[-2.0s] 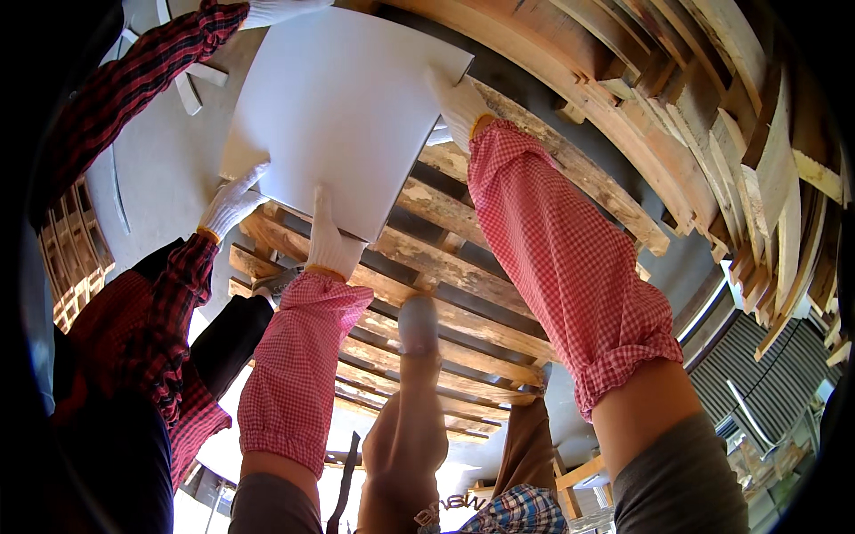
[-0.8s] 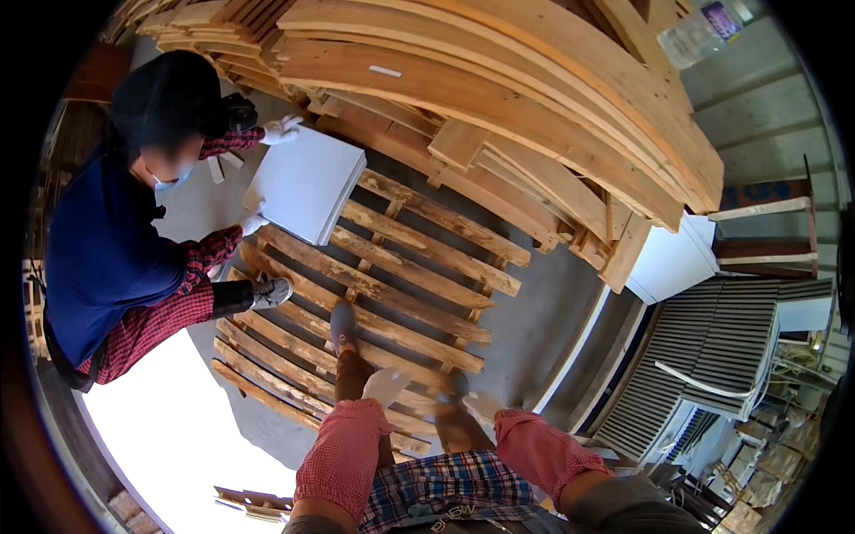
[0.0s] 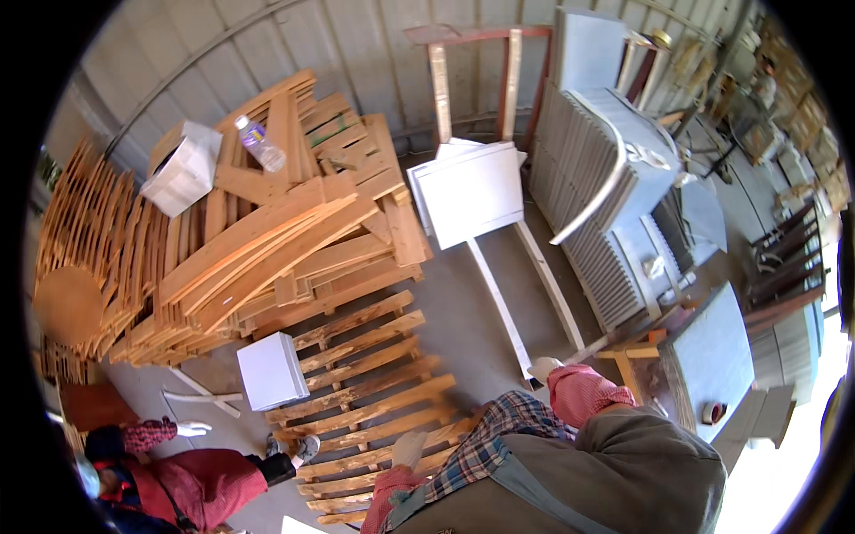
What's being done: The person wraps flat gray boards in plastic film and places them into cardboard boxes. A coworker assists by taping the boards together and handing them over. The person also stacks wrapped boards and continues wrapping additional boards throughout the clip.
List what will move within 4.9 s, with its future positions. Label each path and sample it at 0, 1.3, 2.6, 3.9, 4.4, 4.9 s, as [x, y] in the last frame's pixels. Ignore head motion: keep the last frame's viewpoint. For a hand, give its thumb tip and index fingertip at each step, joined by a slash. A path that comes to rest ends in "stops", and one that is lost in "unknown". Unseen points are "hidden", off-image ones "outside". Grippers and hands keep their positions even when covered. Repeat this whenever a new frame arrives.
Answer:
left hand: [429, 438]/[423, 436] [613, 494]/[608, 489] [761, 416]/[753, 420] [754, 361]/[745, 368] [754, 353]/[750, 354] [758, 326]/[754, 326]
right hand: [527, 372]/[533, 370] [656, 468]/[653, 462] [731, 432]/[727, 430] [736, 341]/[734, 338] [739, 303]/[737, 307] [738, 290]/[740, 293]

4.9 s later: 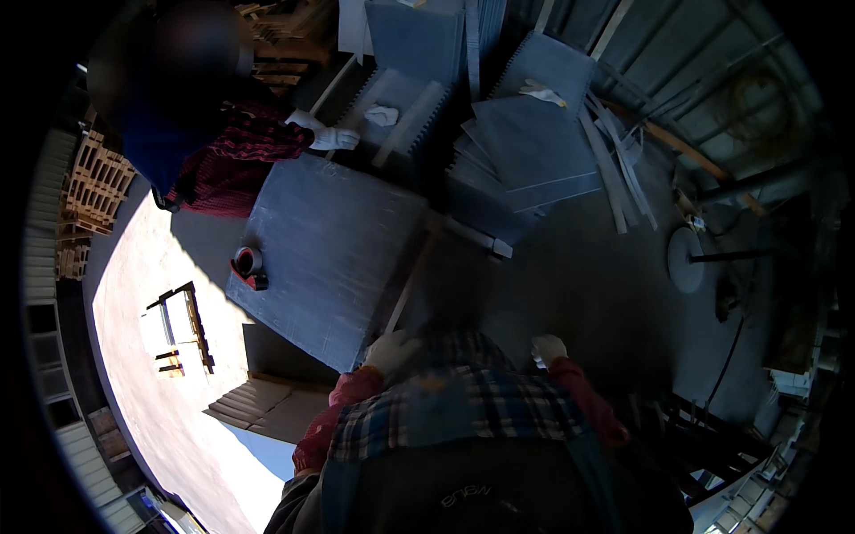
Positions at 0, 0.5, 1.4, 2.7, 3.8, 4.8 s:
loose white work glove: [542, 93] [542, 93] [542, 93] [542, 93] [484, 134] [604, 181]
left hand: [417, 352]/[419, 346] [468, 246]/[461, 253] [506, 190]/[490, 193] [505, 187]/[489, 198] [475, 194]/[483, 210] [505, 163]/[499, 189]
right hand: [532, 343]/[532, 350] [561, 266]/[559, 271] [581, 168]/[587, 170] [576, 168]/[584, 166] [491, 154]/[468, 140] [599, 169]/[591, 173]

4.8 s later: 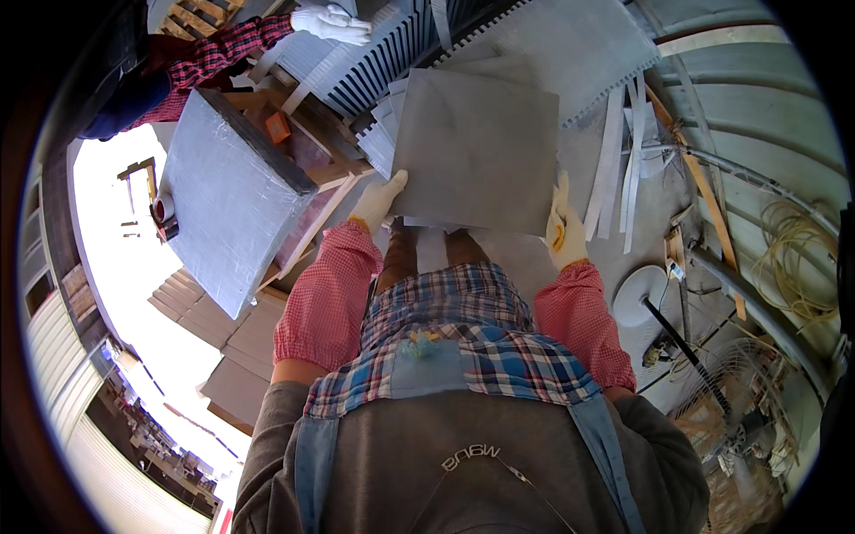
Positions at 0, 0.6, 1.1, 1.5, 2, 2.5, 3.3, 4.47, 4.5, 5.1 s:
square gray board: [477, 150] [443, 173] [254, 260] [204, 280] [197, 272] [213, 270] stops
loose white work glove: [556, 224] [545, 228] [323, 243] [239, 254] [237, 256] [405, 165] hidden hidden hidden hidden
clear plastic film sheet: hidden hidden hidden hidden hidden hidden hidden [228, 385] [228, 384] [202, 411]
left hand: [409, 172]/[404, 188] [389, 224]/[393, 230] [261, 312]/[278, 309] [225, 320]/[241, 321] [227, 310]/[243, 310] [228, 308]/[243, 311] [285, 348]/[298, 347] [229, 390]/[238, 394] [230, 391]/[239, 393] [203, 387]/[207, 389]
right hand: [558, 208]/[551, 201] [540, 193]/[540, 197] [305, 231]/[321, 225] [229, 251]/[243, 242] [245, 264]/[248, 251] [398, 179]/[419, 151] [175, 224]/[177, 202] [174, 192]/[162, 190] [172, 196]/[159, 193] [189, 379]/[194, 365]

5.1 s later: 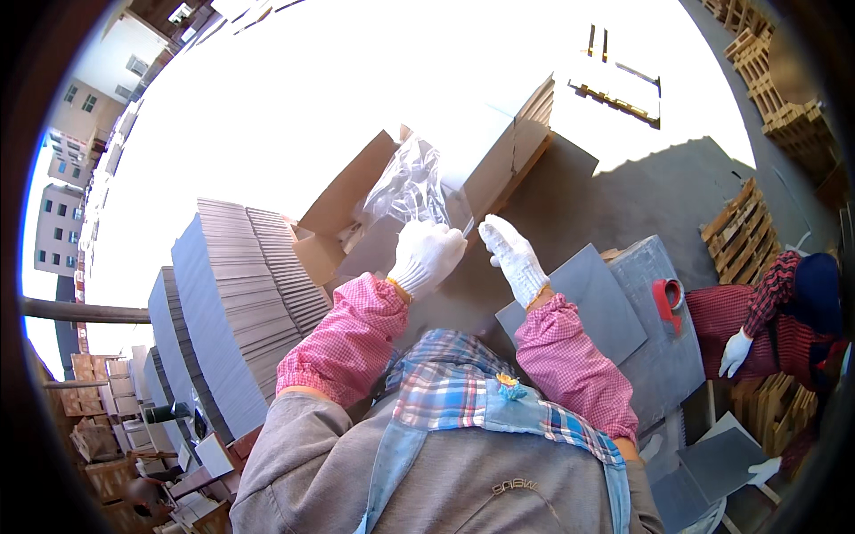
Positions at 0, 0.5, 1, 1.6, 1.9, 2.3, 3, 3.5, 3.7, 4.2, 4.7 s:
clear plastic film sheet: [407, 187] [524, 258] [563, 298] [541, 316] [552, 320] [558, 318] [551, 322] stops
left hand: [458, 246]/[450, 247] [505, 335]/[499, 334] [534, 320]/[548, 307] [551, 268]/[545, 262] [587, 259]/[584, 255] [608, 294]/[618, 287] [579, 347]/[600, 321] [576, 350]/[599, 322] [577, 351]/[599, 323] [571, 351]/[595, 326] [511, 329]/[538, 291]
right hand: [484, 229]/[488, 219] [541, 290]/[554, 282] [571, 345]/[586, 342] [570, 360]/[586, 356] [571, 366]/[587, 365] [574, 367]/[589, 370] [599, 381]/[617, 382] [605, 324]/[629, 320] [575, 371]/[615, 352] [553, 395]/[599, 376] [553, 393]/[598, 384]

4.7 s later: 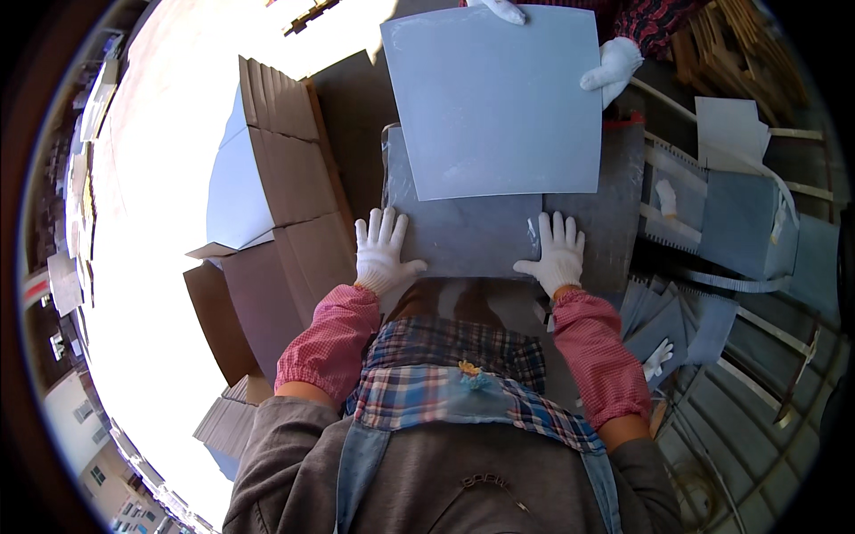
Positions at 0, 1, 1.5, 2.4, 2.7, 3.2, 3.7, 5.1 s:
square light gray board: [497, 103] [497, 103] [469, 195] [469, 198] [473, 180] [472, 157] [474, 157] [495, 173]
left hand: [422, 265]/[401, 215] [401, 281]/[401, 270] [406, 248]/[398, 245] [414, 227]/[405, 233] [416, 206]/[408, 212] [420, 183]/[408, 193] [391, 215]/[382, 222] [557, 323]/[548, 309]
right hand: [519, 265]/[547, 214] [549, 269]/[555, 235] [556, 254]/[560, 230] [530, 242]/[550, 227] [533, 228]/[552, 215] [537, 207]/[557, 198] [528, 235]/[544, 230] [649, 352]/[656, 353]

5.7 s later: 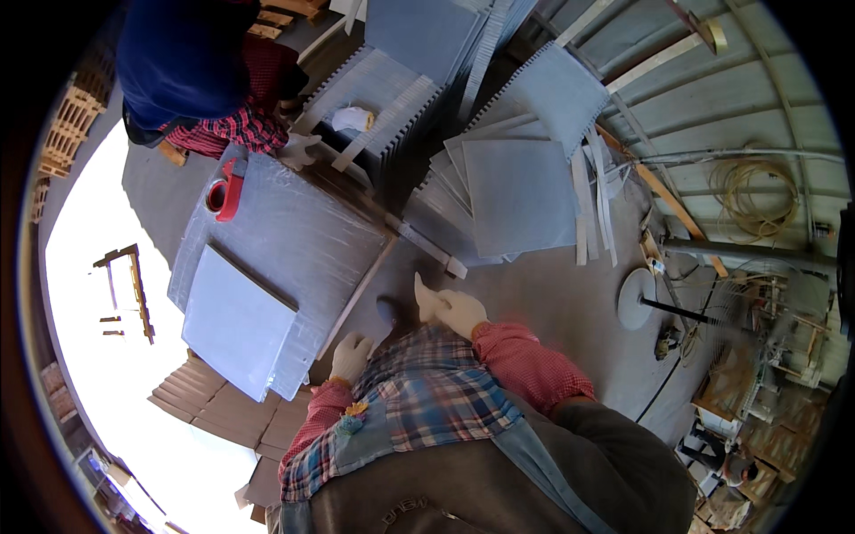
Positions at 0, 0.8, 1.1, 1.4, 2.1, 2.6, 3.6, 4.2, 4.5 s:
loose white work glove: [427, 299] [488, 139] [486, 94] [495, 118] [431, 190] [433, 207] [430, 219] [476, 255] [444, 220]
left hand: [369, 338]/[366, 341] [381, 328]/[381, 335] [382, 327]/[385, 335] [384, 324]/[388, 331] [396, 351]/[396, 357] [435, 357]/[440, 361] [486, 358]/[488, 360] [498, 345]/[503, 347] [486, 310]/[492, 308]
right hand: [439, 308]/[439, 297] [496, 149]/[500, 137] [493, 101]/[499, 90] [501, 123]/[507, 117] [444, 194]/[429, 191] [451, 232]/[445, 231] [445, 241]/[437, 236] [486, 257]/[484, 256] [457, 222]/[457, 223]

